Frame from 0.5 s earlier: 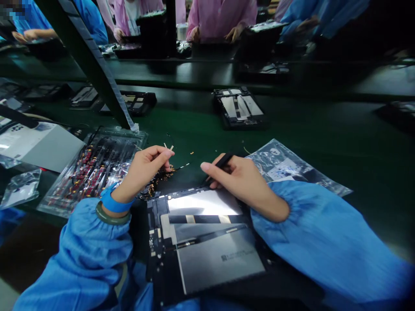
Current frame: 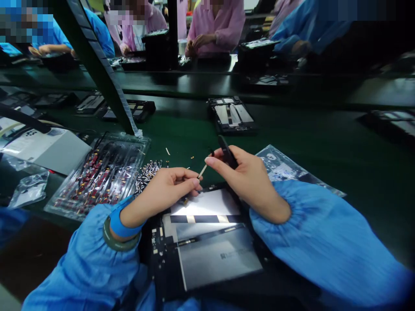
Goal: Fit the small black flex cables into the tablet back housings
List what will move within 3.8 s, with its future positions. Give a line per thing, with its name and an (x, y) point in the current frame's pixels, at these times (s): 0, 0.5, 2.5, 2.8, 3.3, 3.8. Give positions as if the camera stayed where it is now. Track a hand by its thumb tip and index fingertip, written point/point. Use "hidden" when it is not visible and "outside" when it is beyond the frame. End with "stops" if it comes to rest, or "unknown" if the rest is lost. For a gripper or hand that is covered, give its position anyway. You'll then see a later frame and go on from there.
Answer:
black tweezers: (228, 154) (257, 169) (215, 210) (215, 209) (225, 212) (227, 212)
small black flex cable: (197, 179) (195, 185) (201, 194) (200, 194) (209, 197) (213, 193)
thin pale adhesive backing strip: (203, 170) (225, 160) (221, 166) stops
left hand: (201, 182)/(203, 184) (201, 180)/(202, 181) (51, 186)/(54, 179) (168, 197)/(174, 184) (197, 209)/(206, 198) (199, 211)/(208, 200)
right hand: (208, 160)/(211, 162) (234, 169)/(228, 167) (219, 202)/(209, 196) (220, 200)/(209, 197) (234, 204)/(218, 199) (238, 202)/(224, 195)

